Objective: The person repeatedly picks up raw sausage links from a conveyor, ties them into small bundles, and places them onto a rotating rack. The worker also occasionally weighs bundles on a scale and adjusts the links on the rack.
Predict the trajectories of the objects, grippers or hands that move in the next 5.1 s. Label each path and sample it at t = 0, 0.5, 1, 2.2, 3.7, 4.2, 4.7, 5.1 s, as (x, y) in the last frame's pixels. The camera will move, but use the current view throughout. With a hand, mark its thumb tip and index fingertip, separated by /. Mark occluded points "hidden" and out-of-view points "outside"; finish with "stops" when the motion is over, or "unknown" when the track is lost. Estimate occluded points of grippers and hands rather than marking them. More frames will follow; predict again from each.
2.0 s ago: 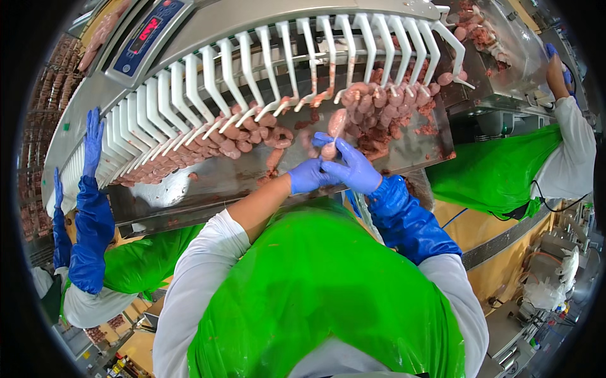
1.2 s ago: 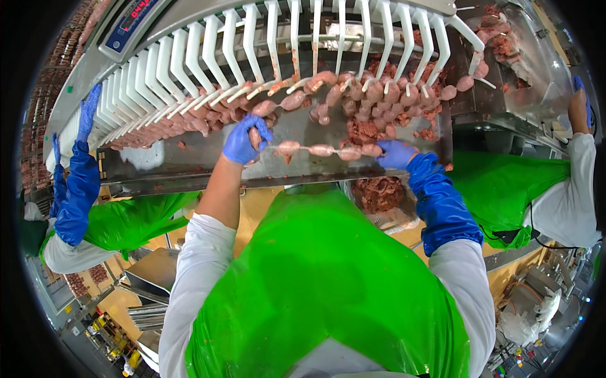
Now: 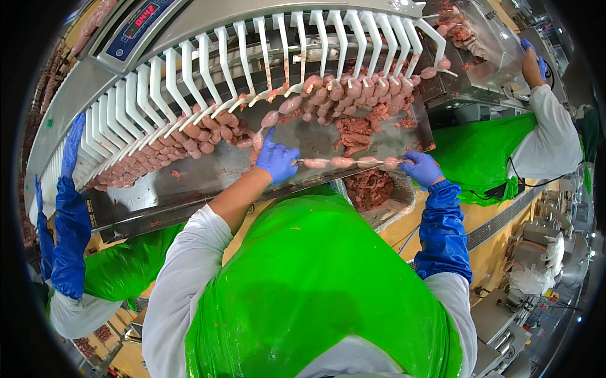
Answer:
long chain of raw sausage links: (336, 146) (353, 136) (331, 118) (286, 93) (341, 84) stops
long chain of raw sausage links: (170, 151) (170, 151) (170, 151) (170, 151) (162, 138) (165, 136) (167, 129) (168, 136)
left hand: (295, 165)/(293, 160) (338, 156)/(339, 156) (317, 171)/(309, 168) (269, 109)/(271, 99) (174, 136)/(178, 133) (172, 133)/(174, 128) (180, 119)/(180, 124) (174, 144)/(171, 147)
right hand: (404, 164)/(405, 163) (375, 167)/(371, 158) (331, 155)/(319, 134) (274, 79)/(269, 75) (192, 142)/(187, 137) (194, 136)/(194, 141) (212, 145)/(206, 147) (321, 120)/(311, 117)

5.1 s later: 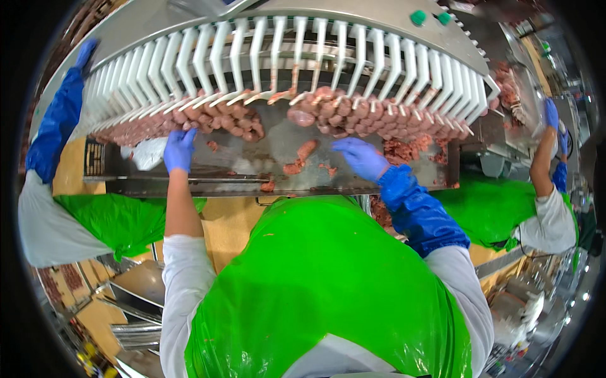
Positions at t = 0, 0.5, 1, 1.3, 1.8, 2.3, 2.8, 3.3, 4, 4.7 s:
long chain of raw sausage links: (369, 117) (369, 117) (410, 129) (406, 145) (371, 134) (415, 139) (381, 144) (369, 136) (373, 144) (358, 143)
left hand: (193, 131)/(189, 133) (283, 144)/(280, 132) (388, 164)/(389, 146) (414, 188)/(407, 191) (404, 179)/(395, 184) (438, 164)/(436, 156) (399, 185)/(394, 192) (381, 172)/(376, 188) (380, 174)/(371, 161) (355, 169)/(347, 155)
right hand: (346, 153)/(335, 148) (420, 153)/(419, 144) (423, 160)/(421, 165) (418, 185)/(413, 181) (402, 148)/(405, 147) (419, 169)/(415, 164) (402, 160)/(397, 156) (372, 136)/(368, 128) (387, 167)/(379, 171) (376, 151)/(374, 150)

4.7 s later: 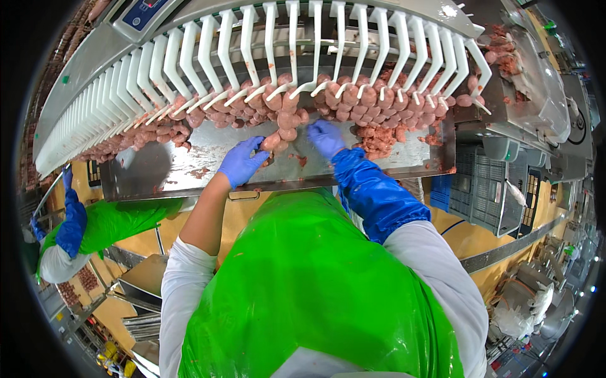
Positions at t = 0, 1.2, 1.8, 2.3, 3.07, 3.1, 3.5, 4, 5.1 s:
long chain of raw sausage links: (287, 123) (310, 111) (317, 105) (295, 120) (304, 88) (304, 90) (311, 124) (288, 117) (265, 148)
left hand: (267, 156)/(263, 141) (323, 166)/(318, 171) (338, 165)/(336, 131) (289, 178)/(288, 179) (278, 189)/(279, 183) (281, 187)/(281, 180) (303, 162)/(309, 151) (309, 188)/(316, 181) (203, 243)/(202, 242)
right hand: (309, 128)/(310, 127) (359, 154)/(368, 142) (361, 140)/(356, 147) (345, 150)/(342, 144) (291, 109)/(297, 96) (291, 109)/(295, 101) (315, 137)/(305, 139) (287, 140)/(279, 148) (264, 199)/(254, 190)

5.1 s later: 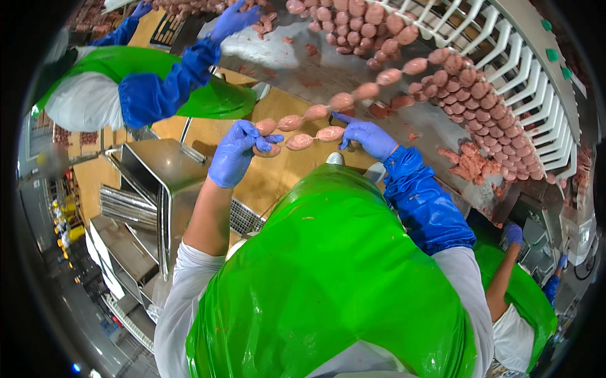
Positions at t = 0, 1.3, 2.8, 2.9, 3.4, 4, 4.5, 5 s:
long chain of raw sausage links: (365, 93) (459, 109) stops
short string of pink sausages: hidden (396, 76) (418, 92) (420, 99) (400, 70) (387, 83) (371, 107) (399, 114)
left hand: (256, 136)/(255, 134) outside/(279, 19) (422, 103)/(419, 116) (419, 104)/(417, 118) (392, 75)/(401, 81) (385, 72)/(389, 83) (376, 96)/(382, 88) (413, 134)/(406, 140)
right hand: (346, 134)/(335, 121) (459, 153)/(461, 149) (445, 116)/(454, 92) (428, 107)/(432, 74) (400, 98)/(397, 69) (392, 89)/(390, 68) (386, 123)/(386, 124) (409, 137)/(410, 135)

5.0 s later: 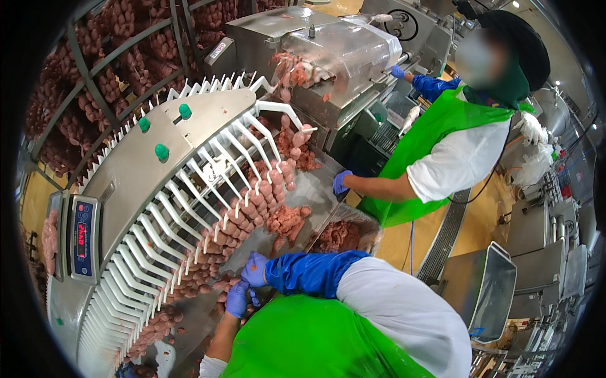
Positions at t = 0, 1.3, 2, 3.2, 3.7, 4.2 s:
short string of pink sausages: (49, 241) (49, 241) (62, 221) hidden hidden hidden
short string of pink sausages: (230, 288) (247, 287) (228, 298) hidden (54, 213) (49, 267)
left hand: (246, 284)/(250, 289) (232, 304)/(229, 299) (47, 222)/(47, 220) unknown
right hand: (251, 281)/(251, 276) (261, 274)/(261, 271) (237, 285)/(246, 289) unknown

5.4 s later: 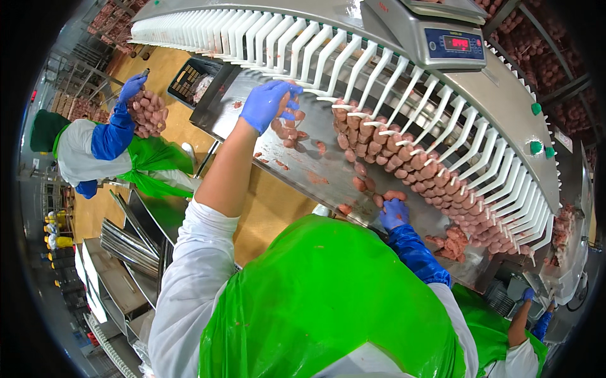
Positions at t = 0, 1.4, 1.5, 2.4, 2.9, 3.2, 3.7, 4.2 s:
short string of pink sausages: (287, 123) (308, 148) (309, 147) (318, 141) (327, 138) (338, 142) (338, 142) hidden
left hand: (291, 90)/(298, 89) (303, 157)/(312, 173) (302, 156)/(313, 170) (316, 178)/(308, 160) (315, 171)/(320, 150) (353, 197)/(361, 175) (422, 229)/(421, 221) (415, 235)/(411, 215)
right hand: (382, 212)/(385, 205) (375, 177)/(375, 172) (353, 161)/(350, 151) (329, 136)/(311, 135) (332, 160)/(330, 148) (409, 222)/(405, 216) (484, 265)/(485, 265) (505, 242)/(506, 239)

